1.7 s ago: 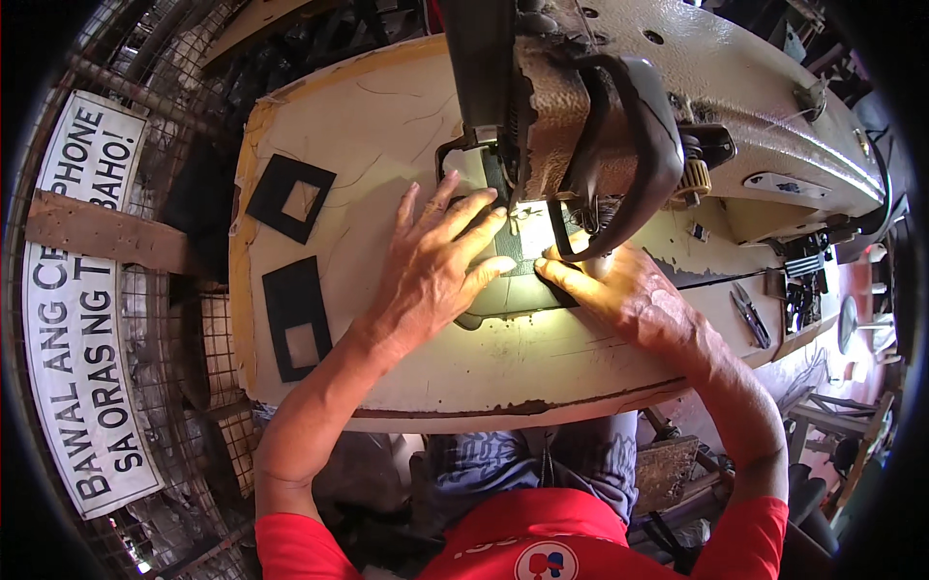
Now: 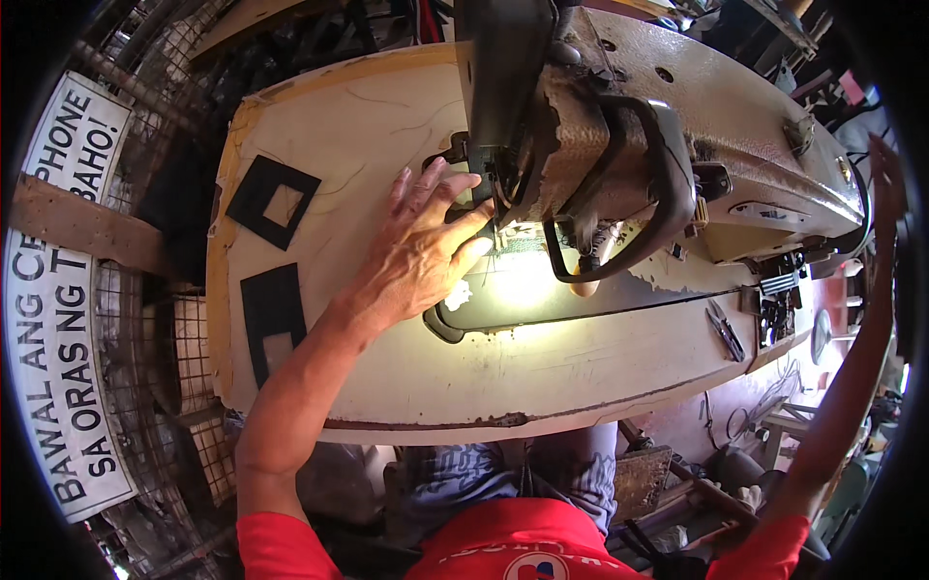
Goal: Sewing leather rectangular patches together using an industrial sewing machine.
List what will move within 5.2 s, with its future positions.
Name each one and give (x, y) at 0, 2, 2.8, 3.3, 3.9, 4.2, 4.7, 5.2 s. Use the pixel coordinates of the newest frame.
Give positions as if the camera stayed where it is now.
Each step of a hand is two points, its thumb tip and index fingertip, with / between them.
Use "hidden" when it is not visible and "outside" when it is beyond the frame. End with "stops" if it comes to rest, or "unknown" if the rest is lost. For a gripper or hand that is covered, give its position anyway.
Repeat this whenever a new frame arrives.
sewing machine handwheel: (862, 206) (852, 195) (853, 182) (858, 196) (858, 202) (858, 202) (850, 187) (856, 192)
left hand: (476, 248)/(482, 214) (482, 304)/(477, 235) (490, 301)/(484, 232) (496, 303)/(487, 233) (496, 305)/(485, 250) (494, 294)/(484, 249) (503, 293)/(484, 231) (488, 261)/(478, 212)

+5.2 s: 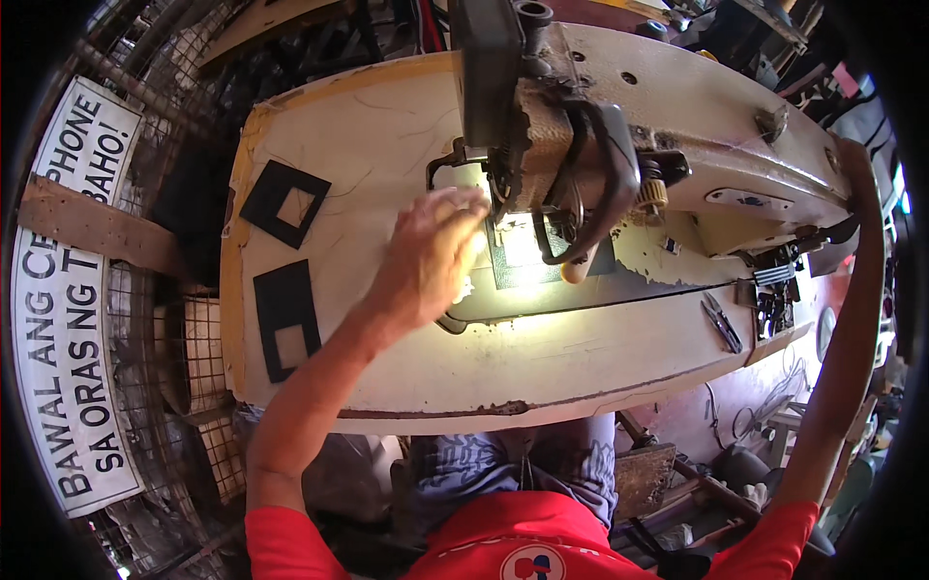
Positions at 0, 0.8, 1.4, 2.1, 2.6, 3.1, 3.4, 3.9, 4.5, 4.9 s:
black leather patch with window: (534, 246) (474, 174) (430, 126) (434, 142) stops
black leather patch with window: (286, 319) (286, 319) (286, 319) (312, 349) (516, 307) (495, 296) (498, 298) (576, 323) (586, 293) (585, 292)
sewing machine handwheel: (852, 186) (839, 180) (855, 190) (849, 210) stops
left hand: (489, 255)/(479, 210) (482, 176)/(481, 174) (407, 134)/(394, 138) (279, 328)/(269, 292) (461, 277)/(453, 233) (471, 305)/(487, 273) (471, 306)/(484, 274) (534, 336)/(561, 302) (550, 317)/(566, 289) (561, 322)/(560, 264)
right hand: (843, 139)/(839, 126) (839, 185)/(835, 172) (852, 211)/(857, 196) (674, 258)/(673, 234) (658, 286)/(686, 244) (502, 352)/(508, 295) (507, 334)/(522, 279) (669, 267)/(690, 238) (584, 304)/(616, 266) (600, 306)/(625, 268)

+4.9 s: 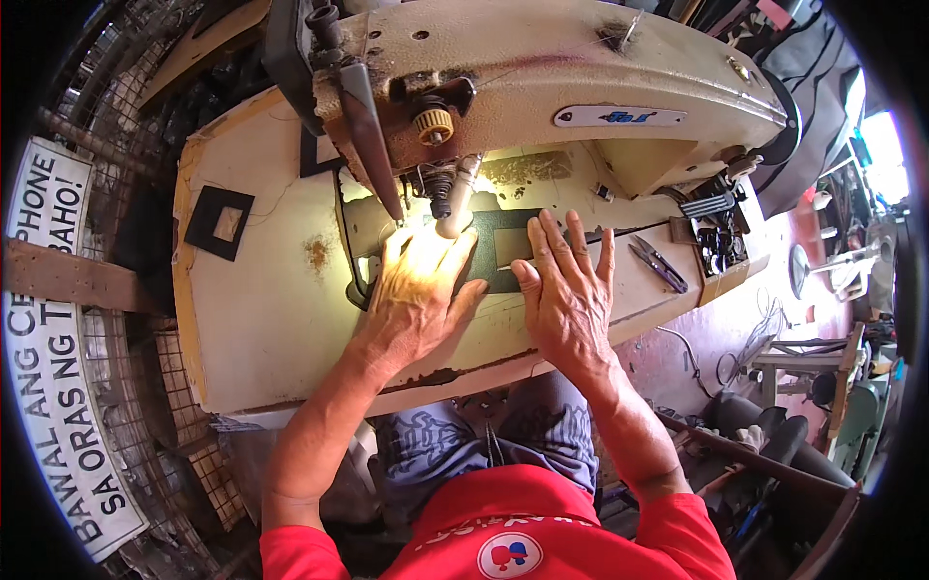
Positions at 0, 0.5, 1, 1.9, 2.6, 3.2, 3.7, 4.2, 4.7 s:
black leather patch with window: (491, 252) (471, 256) (481, 254) (476, 255) (464, 259) (487, 284) (466, 294) (438, 245) (452, 237)
left hand: (481, 288)/(467, 231) (481, 299)/(446, 241) (487, 298)/(456, 237) (475, 301)/(450, 241) (473, 301)/(453, 241) (423, 283)/(415, 238) (345, 192)/(325, 128) (409, 265)/(395, 217) (417, 267)/(397, 202)
right hand: (517, 266)/(540, 224) (570, 230)/(594, 183) (501, 293)/(512, 206) (460, 343)/(483, 277) (518, 324)/(521, 264) (534, 361)/(539, 322) (485, 356)/(463, 309) (448, 287)/(453, 237) (777, 53)/(775, 35)

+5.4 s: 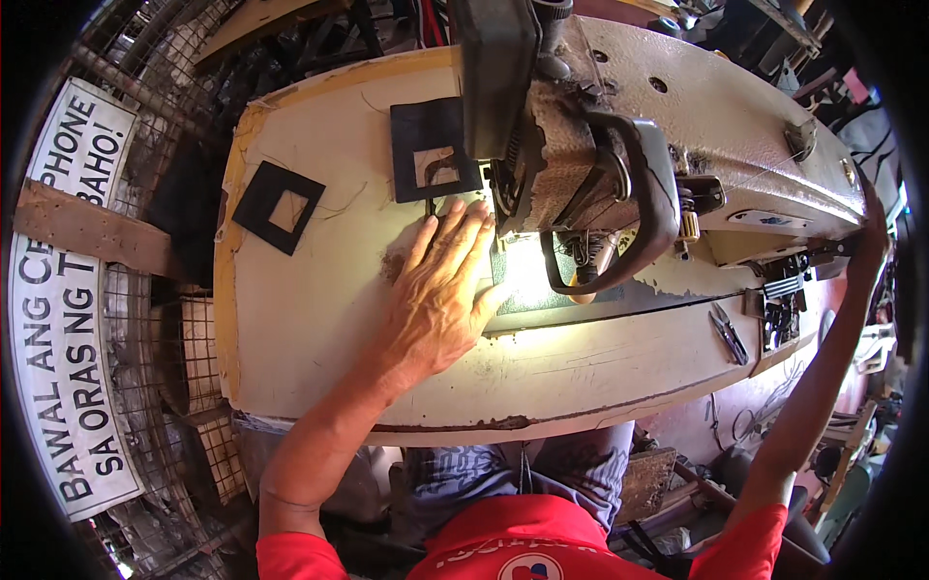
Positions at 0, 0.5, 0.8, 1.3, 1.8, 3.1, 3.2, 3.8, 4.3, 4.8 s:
black leather patch with window: (434, 148) (434, 148) (434, 148) (434, 148) (434, 148) (414, 147) (380, 146) (355, 250) (305, 294) (305, 294)
black leather patch with window: (531, 268) (538, 267) (526, 264) (521, 274) (515, 276) (547, 245) (547, 245) (547, 245) (547, 245) (541, 239)
metal thread snips: (729, 333) (729, 333) (729, 333) (729, 333) (729, 333) (716, 333) (674, 350) (707, 360) (734, 368) (734, 368)
sewing machine handwheel: (867, 210) (868, 212) (867, 224) (867, 224) (867, 224) (867, 224) (867, 224) (867, 224) (867, 224) (841, 191)
left hand: (501, 290)/(484, 222) (504, 290)/(487, 224) (489, 300)/(486, 247) (494, 299)/(492, 243) (491, 290)/(488, 231) (417, 132)/(395, 103) (375, 128)/(358, 114) (343, 240)/(326, 222) (312, 214)/(309, 172) (562, 297)/(578, 264)
right hand: (867, 210)/(866, 183) (877, 228)/(886, 223) (535, 366)/(535, 316) (515, 353)/(526, 287) (513, 341)/(524, 275) (718, 341)/(717, 315) (680, 360)/(676, 333) (464, 252)/(475, 235) (759, 327)/(775, 299) (839, 170)/(831, 134)

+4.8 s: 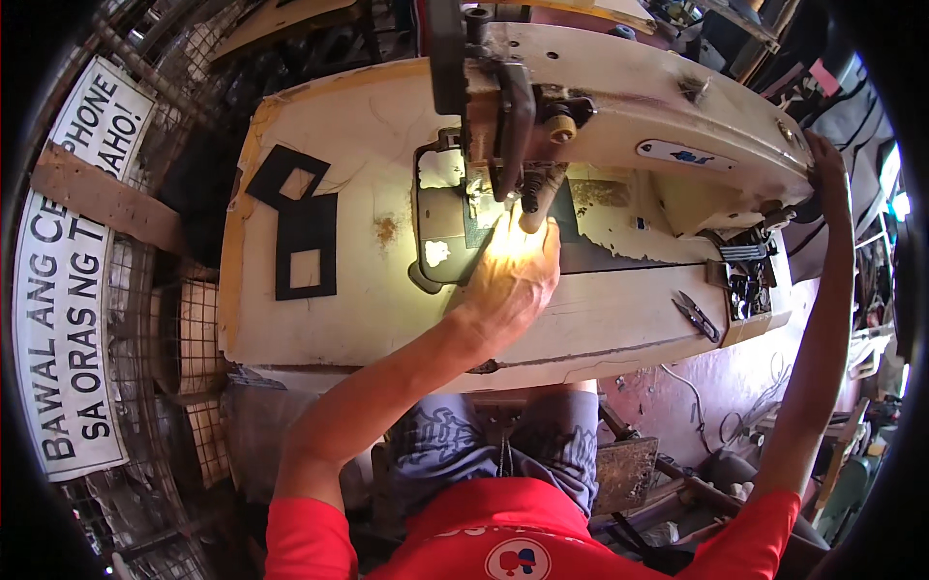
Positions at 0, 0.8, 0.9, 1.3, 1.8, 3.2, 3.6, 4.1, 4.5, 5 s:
black leather patch with window: (520, 215) (546, 212) (536, 212) (551, 218) (568, 336) (354, 227) (390, 236) (390, 263) (435, 296) (428, 289)
sewing machine handwheel: (814, 177) (829, 189) (819, 183) (835, 195) (828, 184) stops
left hand: (537, 263)/(551, 232) (527, 243)/(538, 219) (519, 244)/(528, 223) (535, 242)/(542, 223) (553, 373)/(565, 349) (337, 265)/(334, 250) (403, 271)/(387, 249) (426, 264)/(437, 230) (447, 236)/(438, 228) (437, 227)/(425, 232)
right hand: (814, 160)/(804, 125) (826, 157)/(819, 130) (816, 176)/(819, 154) (844, 168)/(840, 149) (831, 163)/(817, 125) (436, 313)/(435, 293) (427, 319)/(420, 294) (451, 299)/(445, 286) (490, 268)/(485, 262) (501, 300)/(510, 293)

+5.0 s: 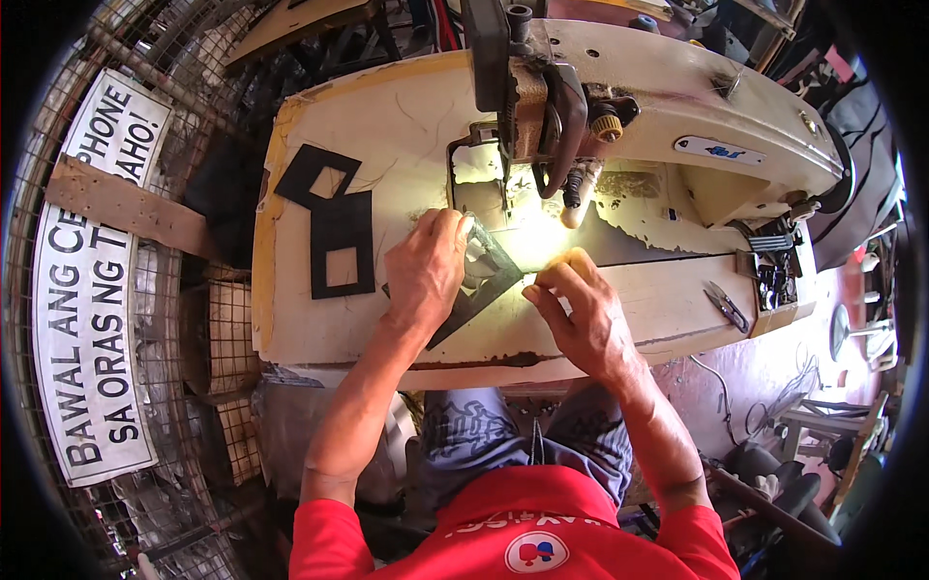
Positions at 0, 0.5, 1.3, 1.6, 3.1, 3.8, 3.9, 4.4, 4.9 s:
black leather patch with window: (462, 283) (474, 301) (511, 313) (519, 305) (544, 292) stops
left hand: (469, 221)/(457, 226) (478, 247)/(475, 242) (519, 243)/(511, 245) (520, 235)/(519, 234) (529, 239)/(537, 219) stops
right hand: (536, 292)/(544, 285) (589, 245)/(581, 277) (547, 286)/(552, 261) (559, 275)/(559, 261) (563, 262)/(578, 243) (566, 256)/(581, 241) (565, 259)/(580, 245) stops

